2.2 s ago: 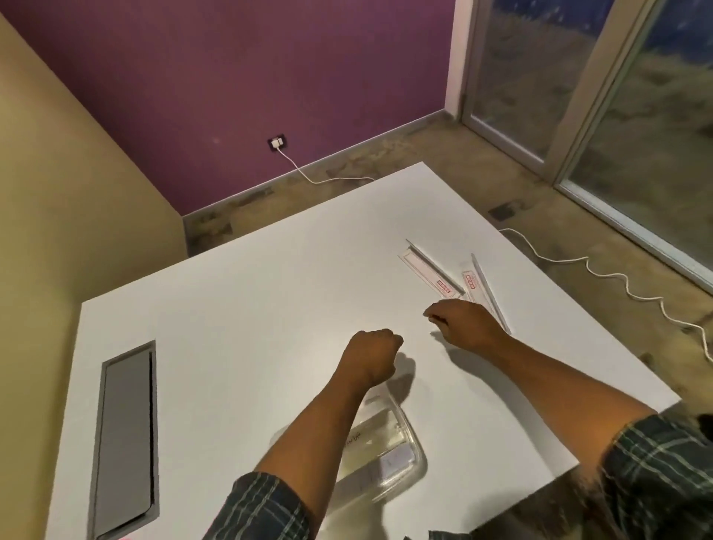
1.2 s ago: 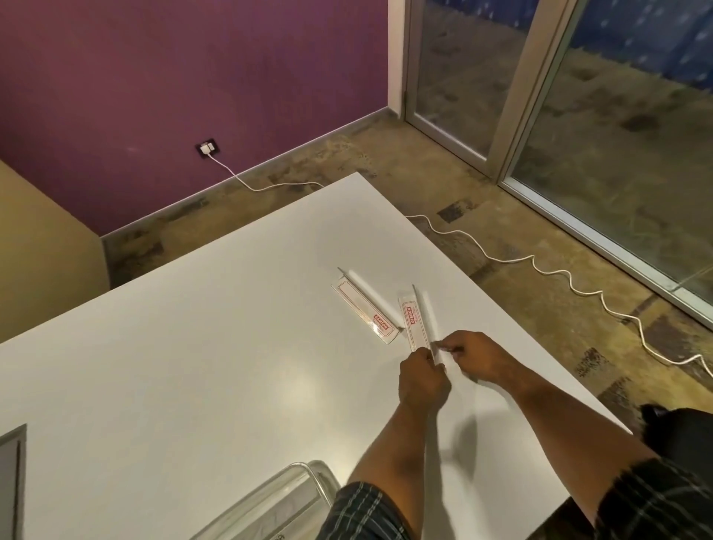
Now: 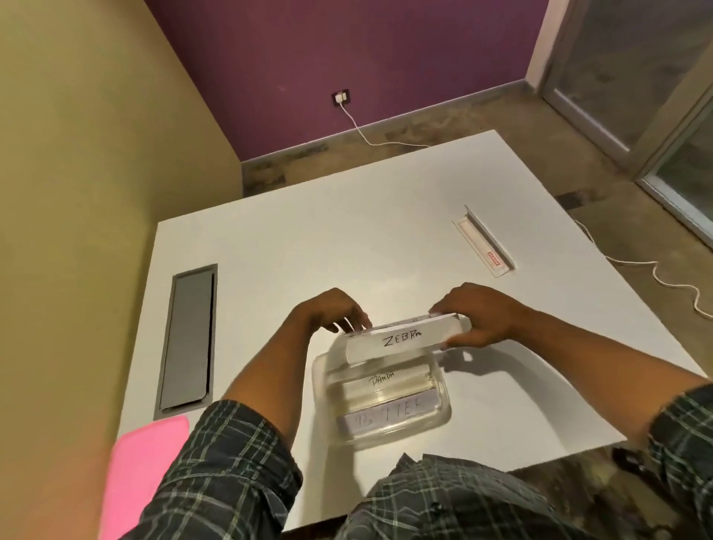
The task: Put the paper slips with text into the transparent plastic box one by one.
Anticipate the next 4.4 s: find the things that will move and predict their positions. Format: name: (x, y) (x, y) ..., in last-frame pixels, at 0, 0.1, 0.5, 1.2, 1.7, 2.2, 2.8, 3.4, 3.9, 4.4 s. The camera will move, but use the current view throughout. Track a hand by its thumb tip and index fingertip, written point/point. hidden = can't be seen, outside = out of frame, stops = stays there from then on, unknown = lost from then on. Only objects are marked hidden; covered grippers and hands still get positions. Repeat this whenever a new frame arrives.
paper slip in holder marked ZEBRA: (403, 338) (389, 355) (371, 373) (375, 376) (380, 366) stops
paper slip in holder marked ALPHA: (483, 242) (483, 242) (483, 242) (483, 242) (483, 242) (483, 242) (481, 237) (474, 253) (415, 319) (384, 384)
left hand: (363, 322)/(366, 331) (362, 328)/(352, 342) (340, 395)/(336, 376) (335, 385)/(334, 370) (458, 280)/(443, 289) (496, 249)/(485, 246) (505, 249)/(502, 256) (452, 265)/(465, 265) (369, 309)/(389, 314) (363, 393)/(349, 390)
right hand: (441, 348)/(431, 319) (426, 361)/(416, 333) (405, 380)/(405, 353) (407, 372)/(404, 354) (493, 262)/(479, 253) (518, 262)/(520, 240) (515, 274)/(501, 259) (502, 276)/(498, 234) (451, 327)/(443, 293) (416, 394)/(406, 363)

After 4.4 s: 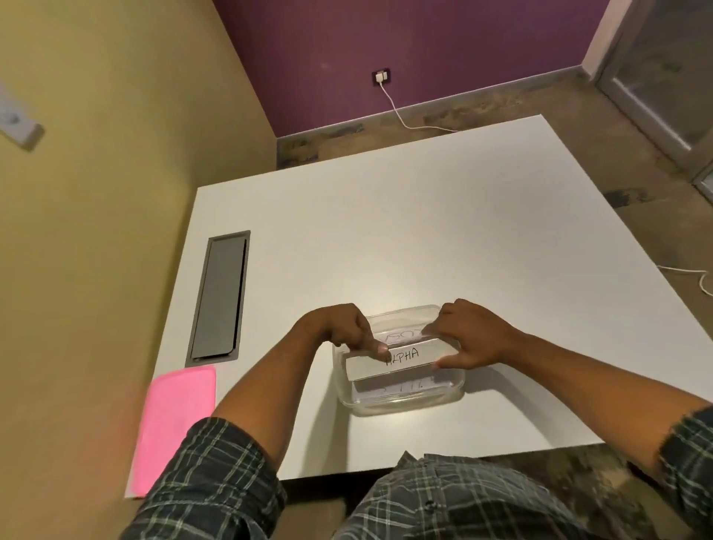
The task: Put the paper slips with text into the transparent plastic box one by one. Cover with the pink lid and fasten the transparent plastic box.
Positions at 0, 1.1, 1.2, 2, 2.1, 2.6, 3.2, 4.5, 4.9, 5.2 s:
pink plastic lid: (173, 426) (173, 426) (173, 426) (173, 426) (173, 426) (173, 426) (165, 434) (208, 343) (285, 297) (328, 297)
left hand: (382, 359)/(368, 355) (354, 368)/(358, 362) (355, 366)/(359, 360) (318, 330)/(315, 338) (282, 331)/(283, 339) (185, 401)/(142, 409) (191, 429)/(129, 464) (125, 384)/(159, 392) (244, 338)/(259, 340) (307, 325)/(313, 337)
right hand: (434, 366)/(427, 337) (443, 378)/(434, 351) (444, 373)/(435, 349) (371, 333)/(363, 330) (350, 328)/(323, 329) (224, 351)/(181, 356) (203, 381)/(195, 372) (254, 285)/(249, 289) (333, 248)/(330, 250) (377, 251)/(375, 250)

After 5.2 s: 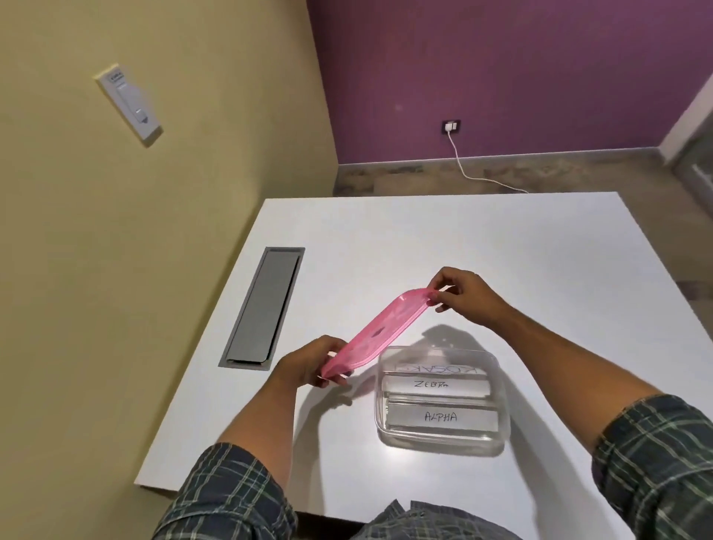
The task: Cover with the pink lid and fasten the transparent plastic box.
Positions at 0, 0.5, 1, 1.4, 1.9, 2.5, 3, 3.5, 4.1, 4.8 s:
pink plastic lid: (379, 332) (424, 373) (433, 385) (446, 388) (445, 374) (445, 379) stops
left hand: (352, 354)/(353, 368) (390, 391)/(380, 355) (396, 404)/(371, 342) (412, 408)/(392, 351) (412, 393)/(396, 346) (394, 411)/(377, 346) (388, 408)/(370, 344) (393, 414)/(383, 411) (390, 417)/(376, 406) (381, 411)/(392, 338)
right hand: (436, 298)/(434, 296) (479, 336)/(468, 332) (478, 341)/(467, 334) (480, 367)/(489, 343) (478, 352)/(493, 341) (483, 362)/(496, 349) (483, 360)/(502, 354) (486, 360)/(501, 350) (492, 386)/(489, 346) (503, 426)/(498, 343)

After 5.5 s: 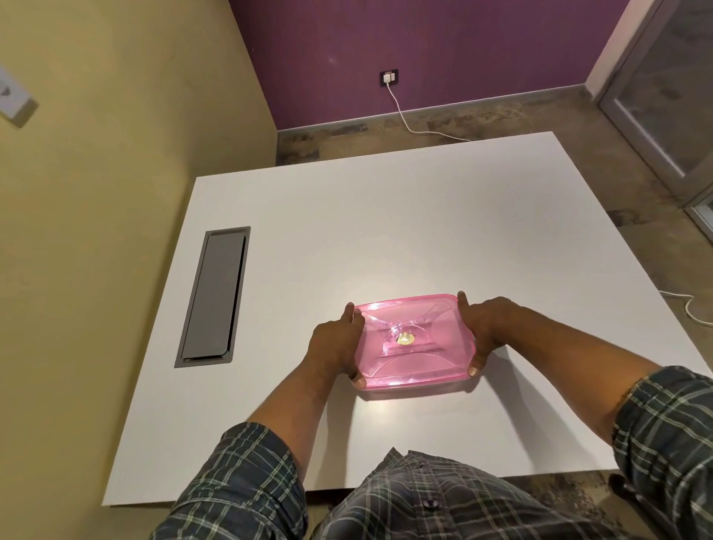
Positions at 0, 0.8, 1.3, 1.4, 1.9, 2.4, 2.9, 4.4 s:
left hand: (347, 377)/(352, 308) (349, 380)/(351, 314) (347, 371)/(351, 310) (347, 370)/(352, 310) (345, 365)/(353, 310) (346, 365)/(354, 309) (373, 338)/(356, 314) (349, 313)/(346, 326)
right hand: (464, 375)/(463, 285) (472, 380)/(466, 306) (445, 299)/(468, 321) (447, 292)/(467, 318) (438, 289)/(462, 307) (438, 291)/(463, 309) (438, 292)/(463, 310) (449, 297)/(464, 315)

